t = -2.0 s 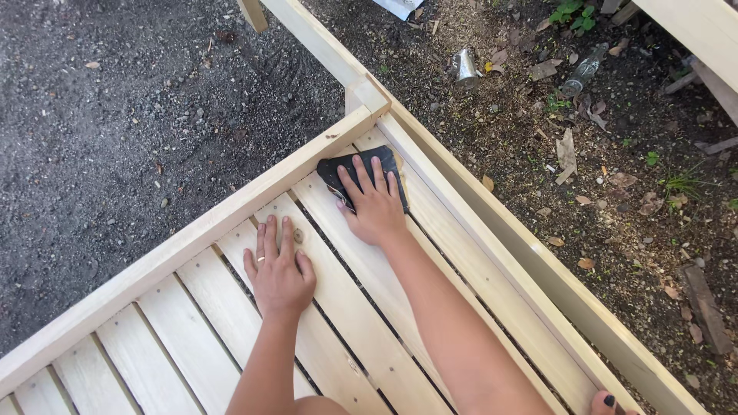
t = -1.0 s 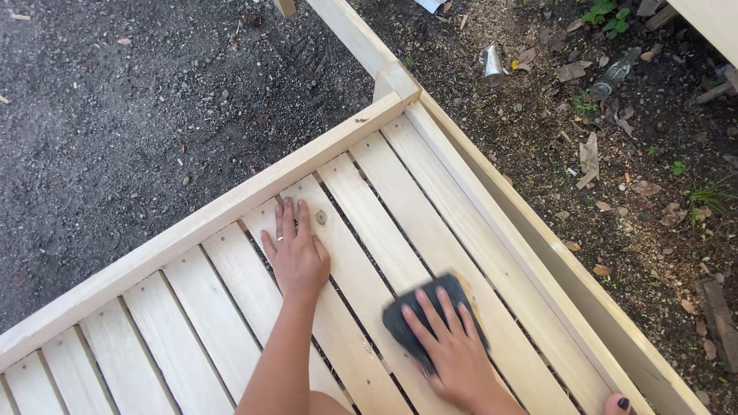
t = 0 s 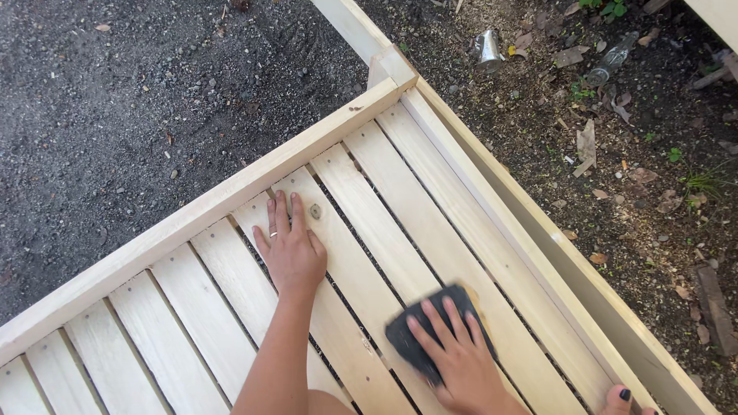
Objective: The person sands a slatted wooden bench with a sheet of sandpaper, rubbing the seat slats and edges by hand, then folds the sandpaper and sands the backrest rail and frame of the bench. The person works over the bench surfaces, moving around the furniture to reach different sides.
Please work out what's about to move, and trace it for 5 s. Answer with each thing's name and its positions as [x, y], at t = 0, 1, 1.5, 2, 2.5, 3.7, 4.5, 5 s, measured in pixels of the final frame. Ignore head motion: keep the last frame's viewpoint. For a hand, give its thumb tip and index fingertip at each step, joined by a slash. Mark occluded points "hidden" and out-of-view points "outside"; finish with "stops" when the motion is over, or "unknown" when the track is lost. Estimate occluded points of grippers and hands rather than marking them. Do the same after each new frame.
black sandpaper sheet with tan backing: [439, 333] [372, 198] [475, 347] [370, 196] [488, 316] [503, 214] [438, 174] [422, 157]
right hand: [420, 371]/[411, 320] [349, 229]/[347, 188] [443, 374]/[444, 323] [349, 229]/[346, 186] [470, 351]/[478, 316] [536, 221]/[510, 219] [451, 241]/[440, 200] [422, 190]/[419, 150]

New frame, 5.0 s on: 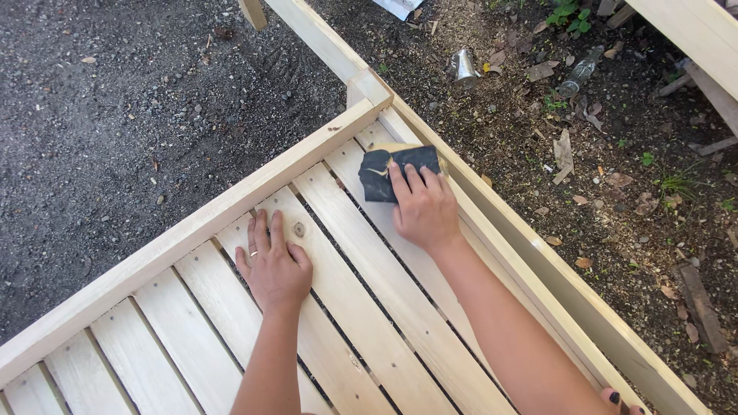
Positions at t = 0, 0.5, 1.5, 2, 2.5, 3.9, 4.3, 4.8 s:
black sandpaper sheet with tan backing: [400, 172] [431, 263] [367, 174] [491, 338] [373, 187] outside [514, 329] [490, 294]
left hand: [291, 248]/[277, 213] [288, 248]/[274, 213] [285, 253]/[272, 217] [286, 251]/[272, 215] [285, 252]/[272, 219] [656, 354]/[695, 307] [488, 267]/[493, 226] [410, 243]/[398, 212]
right hand: [402, 204]/[397, 166] [434, 293]/[439, 245] [370, 206]/[364, 159] [497, 375]/[474, 312] [380, 225]/[367, 179] outside [520, 368]/[531, 312] [494, 324]/[509, 276]

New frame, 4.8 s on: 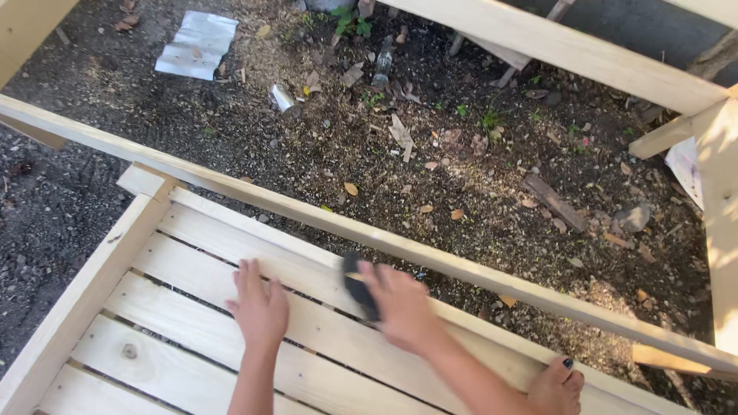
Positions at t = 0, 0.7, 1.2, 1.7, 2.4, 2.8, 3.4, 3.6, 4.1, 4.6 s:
black sandpaper sheet with tan backing: [362, 286] [346, 310] [318, 291] [422, 326] [284, 224] [373, 282] [216, 209] [235, 217] [348, 254] [227, 198]
left hand: [276, 279]/[254, 257] [285, 287]/[261, 267] [295, 264]/[268, 242] [305, 258]/[278, 234] [293, 261]/[263, 239] [280, 264]/[244, 245] [238, 274]/[196, 251] [228, 276]/[186, 257] [193, 301]/[155, 283] [196, 302]/[158, 282]
right hand: [378, 310]/[368, 262] [353, 345]/[329, 297] [323, 318]/[301, 271] [453, 362]/[405, 316] [289, 257]/[288, 219] [381, 315]/[369, 270] [227, 229]/[210, 199] [256, 244]/[239, 211] [340, 290]/[328, 251] [217, 227]/[208, 199]

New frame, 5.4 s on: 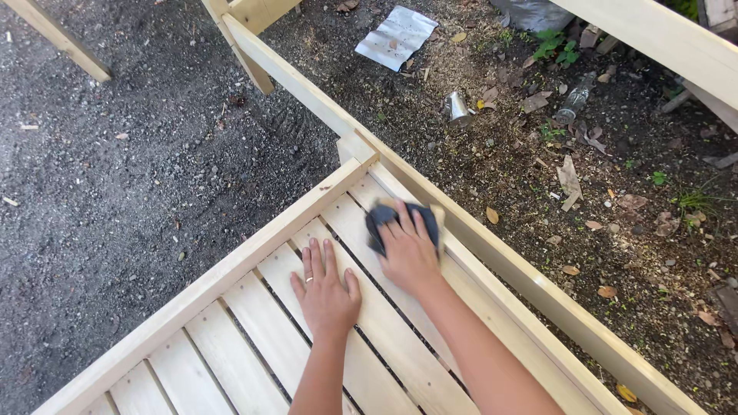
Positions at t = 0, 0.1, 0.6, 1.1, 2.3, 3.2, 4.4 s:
black sandpaper sheet with tan backing: [402, 227] [438, 276] [389, 224] [461, 336] [384, 228] [469, 246] [612, 278]
left hand: [347, 272]/[324, 242] [347, 272]/[324, 241] [347, 272]/[323, 241] [346, 274]/[323, 243] [330, 272]/[311, 245] [373, 233]/[373, 220] [530, 261]/[521, 207]
right hand: [380, 256]/[382, 223] [413, 307]/[413, 264] [367, 246]/[376, 221] [429, 371]/[433, 328] [356, 251]/[366, 224] [451, 267]/[463, 233] [591, 307]/[612, 259]

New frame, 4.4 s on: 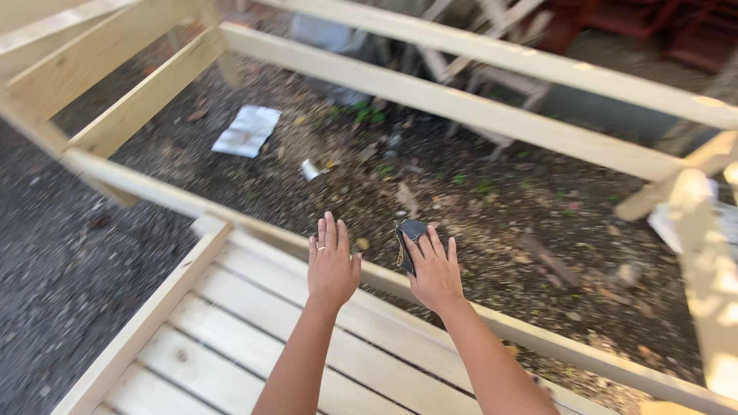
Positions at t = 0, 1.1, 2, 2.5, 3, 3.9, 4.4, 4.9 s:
black sandpaper sheet with tan backing: [412, 246] outside hidden outside outside outside outside outside
left hand: [358, 254]/[339, 220] outside unknown
right hand: [410, 270]/[406, 233] outside unknown

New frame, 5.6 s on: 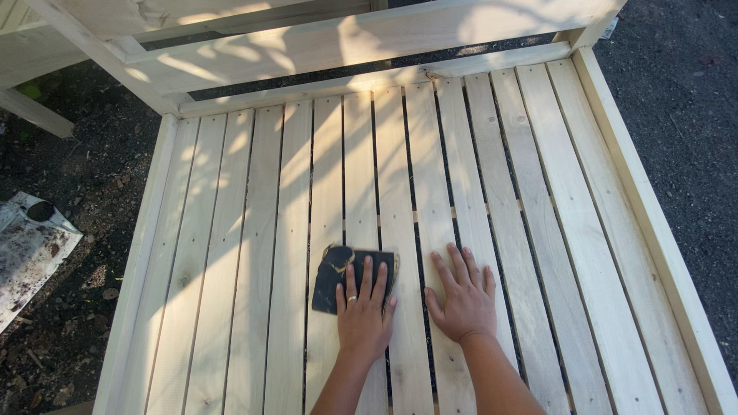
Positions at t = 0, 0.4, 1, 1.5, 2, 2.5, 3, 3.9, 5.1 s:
black sandpaper sheet with tan backing: [354, 280] [344, 360] [333, 321] [315, 277] [298, 329] [306, 283] [311, 386] [347, 300] outside
left hand: [392, 305]/[382, 273] [385, 380]/[374, 343] [373, 343]/[361, 306] [356, 291]/[340, 258] [343, 342]/[319, 306] [348, 293]/[325, 262] [363, 398]/[335, 356] [391, 326]/[370, 286] outside/[356, 384]

